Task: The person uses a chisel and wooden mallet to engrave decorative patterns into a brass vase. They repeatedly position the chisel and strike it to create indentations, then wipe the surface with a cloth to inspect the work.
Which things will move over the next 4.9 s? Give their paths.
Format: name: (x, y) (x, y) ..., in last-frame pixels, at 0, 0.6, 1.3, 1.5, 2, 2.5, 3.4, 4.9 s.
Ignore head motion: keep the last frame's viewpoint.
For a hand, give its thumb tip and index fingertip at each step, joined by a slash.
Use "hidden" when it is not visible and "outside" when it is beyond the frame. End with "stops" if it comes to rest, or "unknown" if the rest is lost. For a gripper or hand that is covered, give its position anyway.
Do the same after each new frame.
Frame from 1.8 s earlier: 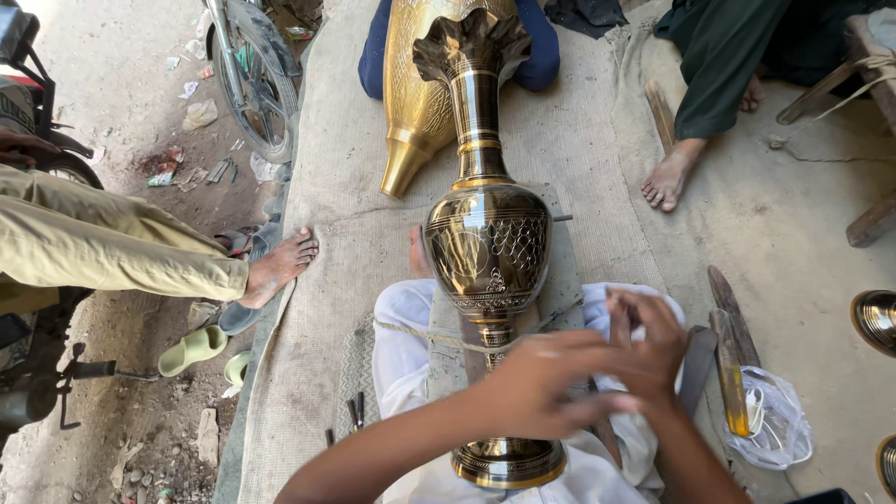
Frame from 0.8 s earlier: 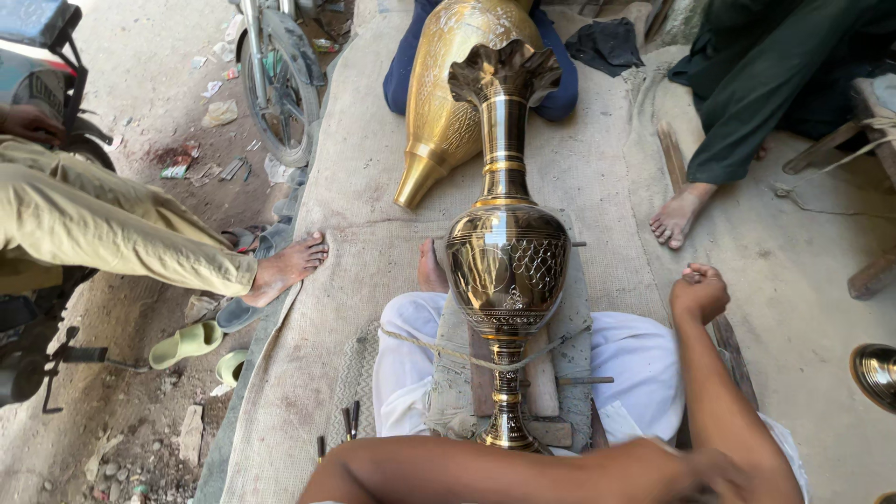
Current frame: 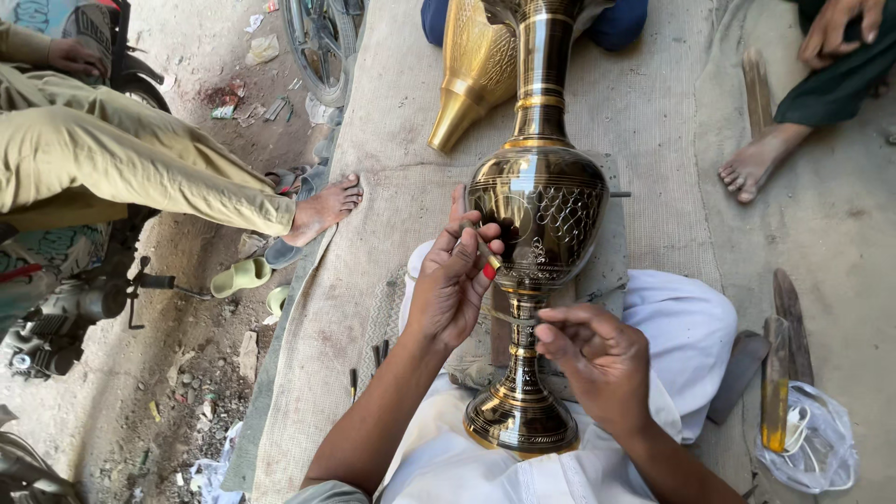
small engraving chisel with red band: (484, 252) (406, 272) (370, 278) (370, 298) (407, 303) (466, 327) (530, 318) (597, 331)
left hand: (465, 233)/(475, 217) (384, 254)/(397, 234) (369, 289)/(365, 233) (371, 310)/(365, 250) (409, 321)/(397, 254) (468, 338)/(452, 270) (531, 326)/(514, 266) (596, 325)/(576, 270)
right hand: (546, 336)/(547, 316) (424, 320)/(428, 305) (415, 320)/(410, 309) (415, 347)/(414, 329) (440, 364)/(453, 331) (494, 389)/(518, 353) (560, 386)/(577, 349) (637, 396)/(658, 365)

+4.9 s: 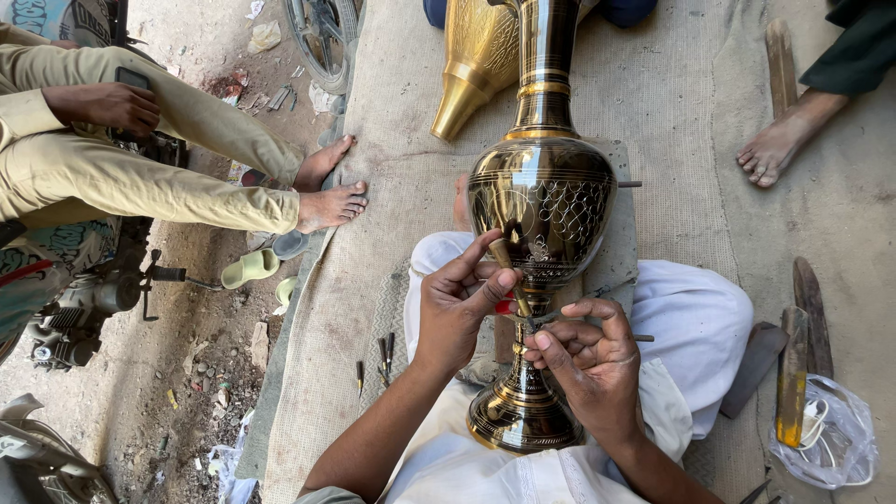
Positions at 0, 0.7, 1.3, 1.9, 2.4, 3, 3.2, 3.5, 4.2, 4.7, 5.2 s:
small engraving chisel with red band: (512, 281) (504, 312) (474, 333) (443, 336) (427, 368) (394, 373) (395, 369) (394, 382) (378, 388) (385, 381) hidden
flat wooden mallet stick: hidden hidden (490, 502) (490, 502) (490, 502) (490, 502) (490, 502) (490, 502) (532, 447) (566, 381) (440, 358)
left hand: (508, 275)/(498, 229) (507, 322)/(494, 258) (473, 344)/(472, 282) (442, 349)/(449, 305) (424, 381)/(436, 353) (390, 385)/(403, 359) (393, 387)/(405, 361) (396, 409)/(402, 382) (378, 386)/(380, 383) (379, 371)/(383, 363) (380, 343)/(389, 333)
right hand: (546, 336)/(566, 309) (533, 373)/(560, 346) (497, 394)/(524, 386) (464, 398)/(487, 381) (444, 424)/(469, 397) (410, 435)/(434, 399) (411, 430)/(439, 392) (408, 436)/(436, 393) (536, 414)/(543, 392) (580, 386)/(566, 363) (494, 377)/(491, 347)

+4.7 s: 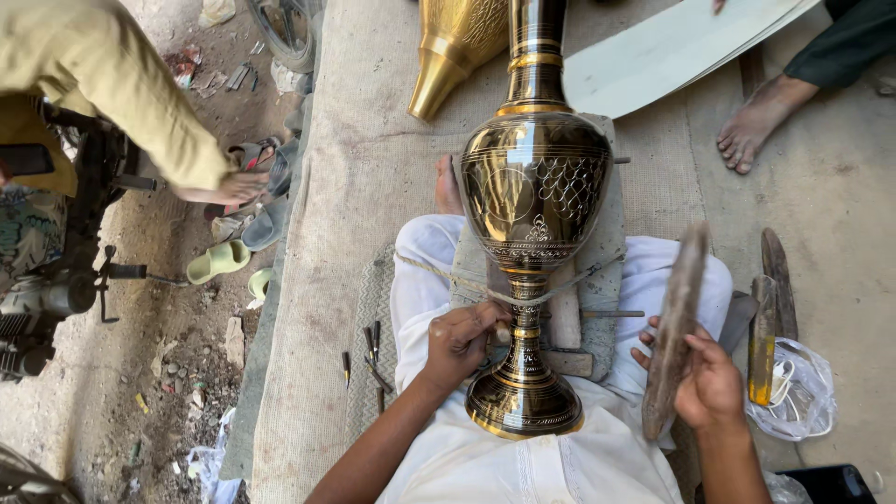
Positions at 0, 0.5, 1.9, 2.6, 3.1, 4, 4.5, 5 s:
small engraving chisel with red band: (501, 332) hidden (467, 253) (470, 215) (519, 70) (607, 117) (569, 133) (522, 176)
flat wooden mallet stick: (675, 330) (577, 303) (641, 229) (653, 234) (686, 263) (751, 131) (725, 95) (655, 114)
left hand: (489, 323)/(503, 312) (484, 294)/(499, 282) (483, 249)/(492, 243) (472, 221)/(474, 204) (538, 119)/(526, 70) (562, 146)/(619, 94) (548, 165)/(570, 116) (537, 186)/(521, 144)
right hand: (688, 335)/(664, 314) (627, 323)/(635, 289) (659, 262)/(670, 232) (647, 275)/(659, 257) (645, 287)/(660, 274) (696, 205)/(725, 168) (760, 142)/(758, 106) (810, 147)/(747, 101)

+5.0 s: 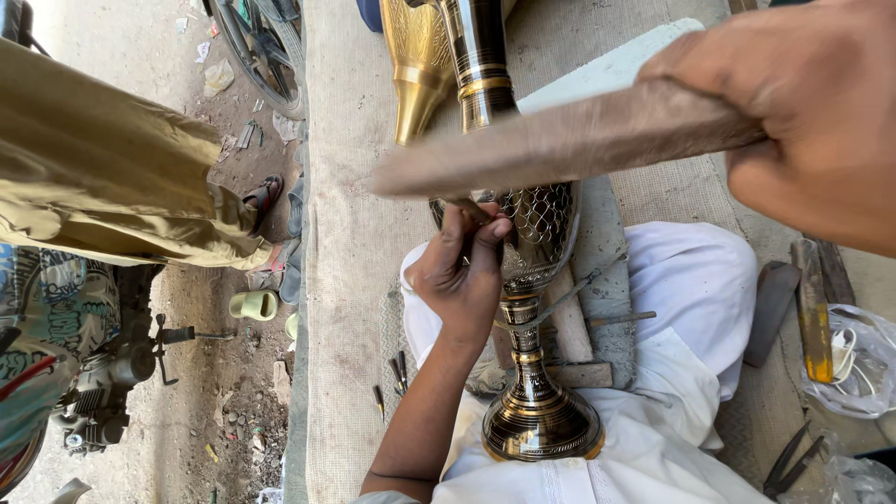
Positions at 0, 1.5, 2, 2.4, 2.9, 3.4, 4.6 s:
small engraving chisel with red band: (476, 213) (596, 248) (537, 203) (504, 215) (518, 205) (530, 204) (576, 211)
flat wooden mallet stick: (574, 140) (804, 276) (644, 160) (611, 148) (629, 115) (721, 127) (652, 241)
left hand: (496, 218)/(465, 184) (539, 247)/(584, 237) (518, 227)/(538, 197) (509, 232)/(507, 202) (518, 225)/(516, 193) (528, 228)/(532, 193) (546, 235)/(576, 199)
right hand: (750, 136)/(671, 103) (696, 273)/(715, 271) (720, 182)/(703, 136) (748, 148)/(676, 100) (769, 148)/(702, 84) (703, 186)/(692, 163) (693, 272)/(707, 250)

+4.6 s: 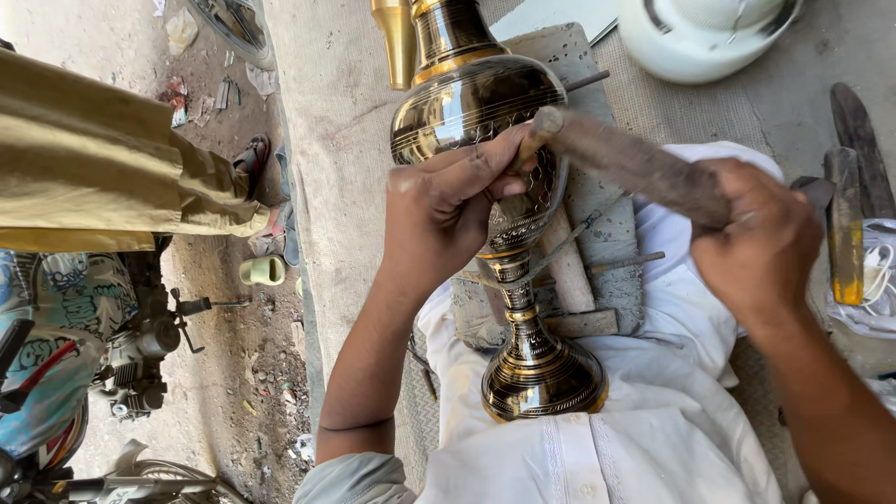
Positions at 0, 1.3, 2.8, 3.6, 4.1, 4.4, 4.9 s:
small engraving chisel with red band: (532, 143) (472, 172) (605, 204) (500, 143) (425, 138) (491, 149) (510, 136)
flat wooden mallet stick: (641, 168) (610, 75) (802, 263) (644, 176) (658, 174) (747, 140) (623, 163)
left hand: (502, 177)/(526, 128) (492, 182)/(468, 150) (538, 199)/(599, 182) (514, 170)/(497, 124) (481, 175)/(427, 110) (513, 181)/(488, 119) (511, 166)/(510, 110)
right hand: (692, 200)/(708, 172) (721, 91)/(742, 50) (713, 243)/(748, 234) (665, 221)/(699, 186) (639, 245)/(667, 212) (660, 235)/(705, 200) (668, 226)/(685, 171)

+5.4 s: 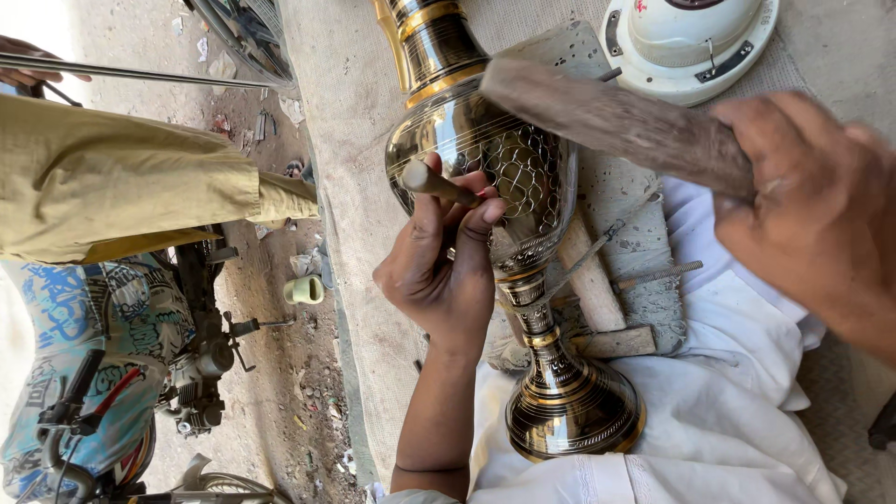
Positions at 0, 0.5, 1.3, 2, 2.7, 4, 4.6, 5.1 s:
small engraving chisel with red band: (445, 189) (454, 201) (528, 185) (609, 210) (551, 176) (463, 217) (580, 172) (657, 216)
flat wooden mallet stick: (623, 126) (489, 65) (640, 92) (853, 235) (704, 200) (619, 139) (863, 110) (814, 275)
left hand: (488, 203)/(435, 170) (489, 202)/(447, 175) (512, 205)/(520, 163) (548, 230)/(606, 189) (541, 206)/(565, 152) (506, 213)/(477, 198) (544, 199)/(581, 152) (551, 220)/(640, 199)
right hand: (721, 182)/(717, 115) (734, 113)/(737, 51) (765, 124)/(765, 97) (768, 232)/(772, 228) (740, 243)/(762, 221) (834, 146)/(813, 113) (810, 153)/(814, 102) (800, 240)/(827, 222)

